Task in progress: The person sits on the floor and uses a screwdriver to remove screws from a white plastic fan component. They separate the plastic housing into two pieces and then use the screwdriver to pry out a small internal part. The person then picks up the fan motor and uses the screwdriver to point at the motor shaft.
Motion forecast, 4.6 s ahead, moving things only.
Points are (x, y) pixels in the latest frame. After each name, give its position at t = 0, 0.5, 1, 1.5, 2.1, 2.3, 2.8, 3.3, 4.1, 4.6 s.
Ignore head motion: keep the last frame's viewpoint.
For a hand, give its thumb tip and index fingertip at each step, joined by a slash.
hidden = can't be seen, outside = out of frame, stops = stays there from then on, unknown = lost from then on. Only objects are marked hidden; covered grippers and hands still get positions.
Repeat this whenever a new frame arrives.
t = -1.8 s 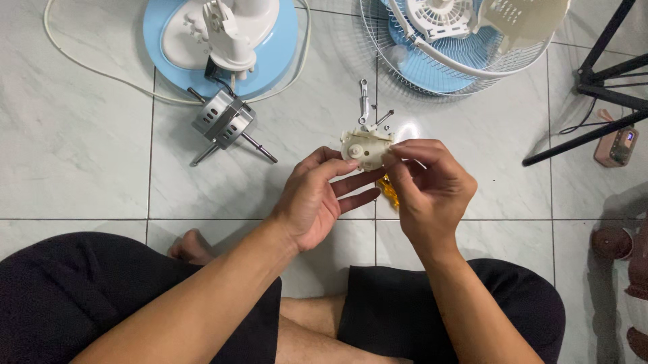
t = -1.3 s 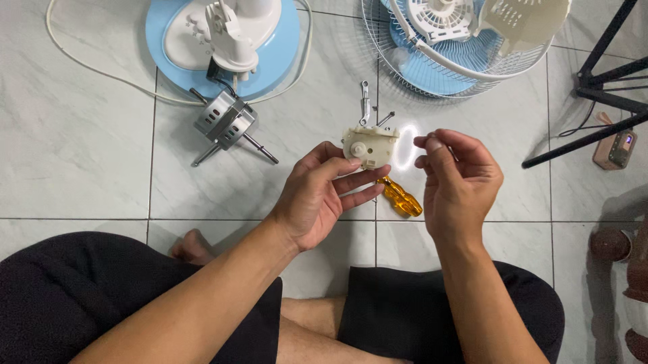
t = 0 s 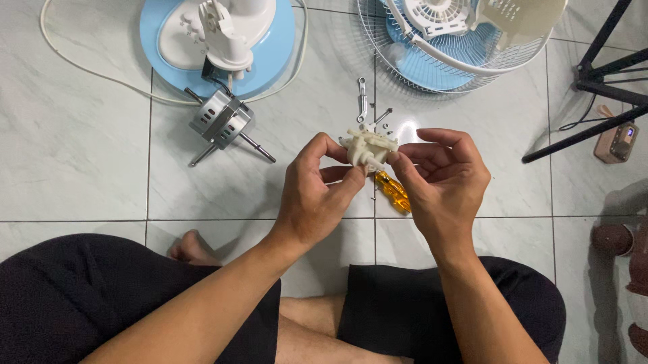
white plastic gearbox housing: (370, 149) (369, 149) (366, 148) (351, 139) (349, 136) (346, 133) (349, 137) (353, 141) (358, 149) (356, 155)
orange-handled screwdriver: (387, 185) (387, 185) (387, 185) (386, 181) (389, 179) (405, 174) (494, 106) (510, 113) (487, 131) (494, 142)
left hand: (365, 166)/(352, 162) (366, 171)/(352, 164) (363, 160)/(351, 160) (340, 149)/(335, 147) (334, 145)/(330, 143) (331, 141)/(328, 141) (336, 146)/(332, 142) (337, 147)/(334, 147) (342, 154)/(340, 155) (346, 156)/(340, 162)
right hand: (395, 153)/(417, 133) (393, 155)/(414, 136) (393, 150)/(411, 134) (397, 192)/(401, 173) (397, 199)/(404, 183) (410, 192)/(410, 181) (511, 127)/(512, 110) (539, 122)/(545, 109) (501, 124)/(584, 105) (487, 148)/(607, 143)

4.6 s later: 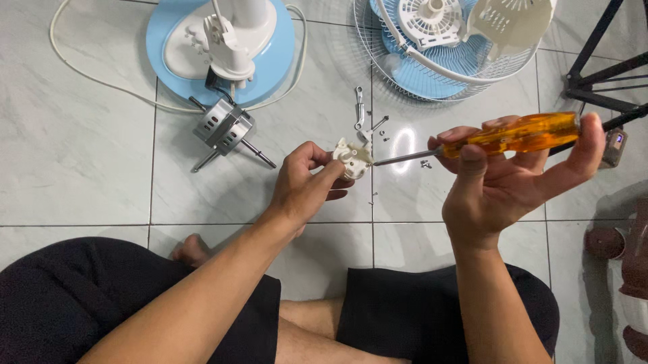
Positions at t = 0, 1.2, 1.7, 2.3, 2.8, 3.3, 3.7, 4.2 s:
orange-handled screwdriver: (476, 144) (444, 139) (440, 146) (441, 143) (440, 152) (439, 140) (435, 137) (433, 142)
right hand: (472, 150)/(577, 144) (465, 137)/(509, 113) (478, 136)/(487, 110) (477, 136)/(489, 107) (471, 139)/(480, 114) (470, 140)/(487, 107) (462, 136)/(485, 108) (467, 140)/(485, 108)

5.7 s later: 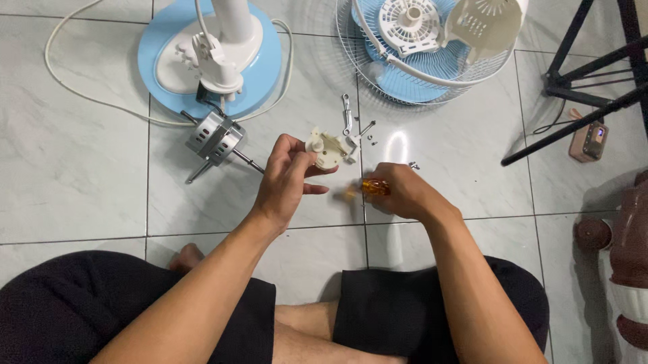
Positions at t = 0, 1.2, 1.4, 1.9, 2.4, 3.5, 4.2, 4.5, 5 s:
white plastic gearbox housing: (327, 149) (351, 168) (352, 170) (357, 178) (359, 179) (361, 183) (349, 176) stops
orange-handled screwdriver: (375, 187) (423, 151) (424, 149) (403, 164) (405, 163) (413, 155) (424, 138) (448, 125) (446, 130)
small metal screw: hidden (386, 144) (387, 144) (362, 160) hidden hidden hidden hidden hidden
left hand: (311, 152)/(311, 151) (340, 171)/(351, 146) (341, 172)/(351, 150) (350, 181)/(356, 157) (354, 185)/(357, 159) (352, 183)/(359, 163) (339, 175)/(349, 159) stops
right hand: (370, 201)/(368, 184) (388, 149)/(388, 145) (391, 149)/(393, 145) (372, 165)/(377, 147) (371, 168)/(373, 144) (374, 172)/(382, 143) (439, 126)/(450, 117) (446, 121)/(525, 105) (438, 135)/(532, 119)

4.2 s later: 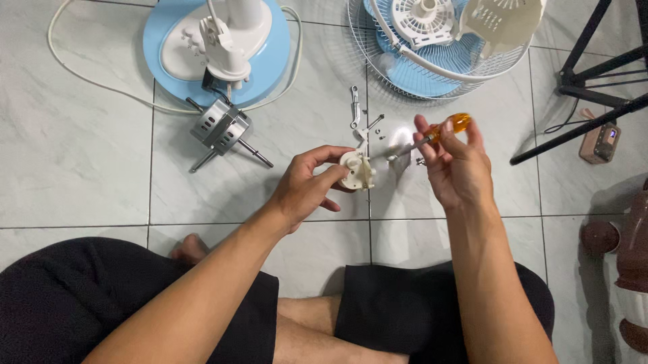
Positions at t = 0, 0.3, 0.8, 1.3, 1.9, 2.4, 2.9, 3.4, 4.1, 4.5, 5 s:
white plastic gearbox housing: (356, 171) (355, 170) (356, 172) (357, 174) (353, 174) (347, 171) (347, 171) (346, 169) (340, 164) (335, 159) (333, 159)
orange-handled screwdriver: (433, 134) (462, 122) (461, 128) (458, 129) (426, 145) (411, 140) (416, 144) (412, 140) (409, 129) (405, 136) (402, 136)
left hand: (346, 170)/(357, 154) (346, 168)/(355, 154) (346, 170)/(356, 157) (346, 171)/(356, 157) (347, 172)/(355, 158) (338, 174)/(347, 152) (342, 170)/(347, 152) (342, 168)/(345, 152) (335, 162)/(338, 146) (327, 160)/(332, 140) (328, 160)/(331, 140)
right hand: (450, 123)/(461, 114) (461, 118)/(543, 104) (452, 132)/(553, 119) (448, 130)/(551, 122) (410, 150)/(485, 131) (434, 144)/(455, 117) (449, 141)/(456, 118) (437, 138)/(455, 117) (442, 132)/(454, 107) (427, 140)/(444, 112) (429, 137)/(442, 112)

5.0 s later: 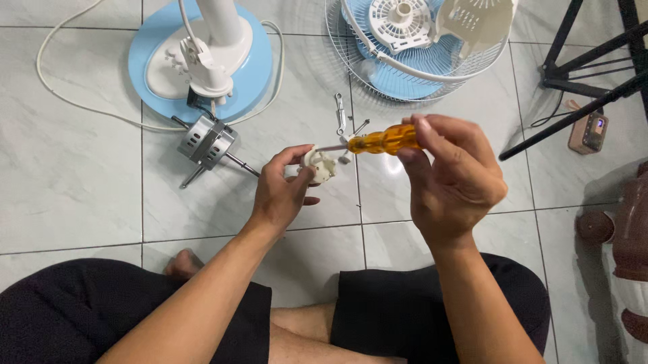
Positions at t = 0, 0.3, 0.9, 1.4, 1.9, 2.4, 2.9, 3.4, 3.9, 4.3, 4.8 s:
white plastic gearbox housing: (318, 167) (320, 166) (321, 165) (324, 164) (320, 163) (327, 167) (310, 150) (306, 143) (297, 146) (304, 156) (313, 154)
orange-handled screwdriver: (374, 143) (375, 136) (374, 137) (381, 139) (384, 142) (385, 143) (422, 113) (389, 164) (376, 181) (373, 185) (408, 153)
small metal screw: (358, 205) (358, 205) (358, 205) (358, 205) (358, 205) (358, 205) (358, 205) (358, 205) (361, 189) (364, 175) (368, 154)
left hand: (312, 168)/(315, 149) (314, 168)/(315, 148) (316, 168)/(318, 149) (316, 168)/(317, 147) (315, 167)/(316, 145) (320, 172)/(322, 150) (312, 161)/(301, 138) (284, 141)/(297, 124) (295, 143)/(299, 137) (304, 151)/(309, 126) (311, 156)/(305, 128)
right hand: (400, 142)/(409, 117) (402, 147)/(414, 120) (394, 152)/(409, 119) (403, 146)/(425, 108) (393, 144)/(440, 101) (394, 144)/(425, 111) (446, 126)/(429, 125) (373, 188)/(369, 176) (362, 212)/(368, 202) (361, 200)/(370, 204) (374, 158)/(373, 156)

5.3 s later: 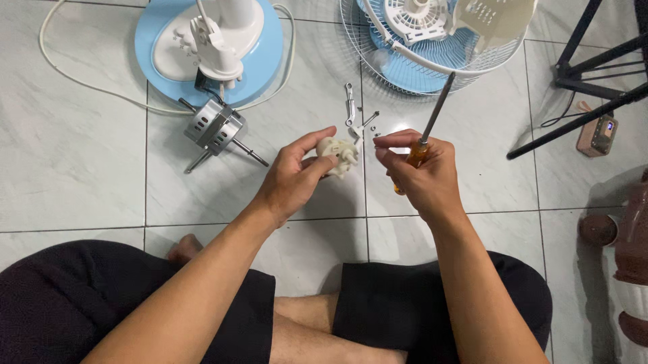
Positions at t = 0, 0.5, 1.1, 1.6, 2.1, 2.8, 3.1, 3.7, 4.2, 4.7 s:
white plastic gearbox housing: (338, 157) (352, 161) (350, 163) (351, 166) (338, 155) (342, 166) (342, 170) (341, 174) stops
orange-handled screwdriver: (419, 150) (421, 145) (411, 146) (411, 143) (396, 119) (439, 124) (447, 121) (449, 131) (436, 138) (409, 153)
left hand: (336, 158)/(337, 129) (348, 158)/(349, 141) (361, 178)/(352, 135) (352, 169)/(353, 150) (329, 145)/(338, 148) (338, 156)/(344, 156) (341, 160)/(348, 158) (342, 162)/(348, 165) stops
right hand: (379, 152)/(376, 147) (371, 154)/(386, 136) (368, 160)/(381, 143) (366, 161)/(382, 140) (420, 126)/(415, 118) (463, 114)/(454, 117) (460, 114)/(502, 97) (434, 135)/(536, 116) (412, 143)/(512, 124) (379, 161)/(461, 140)

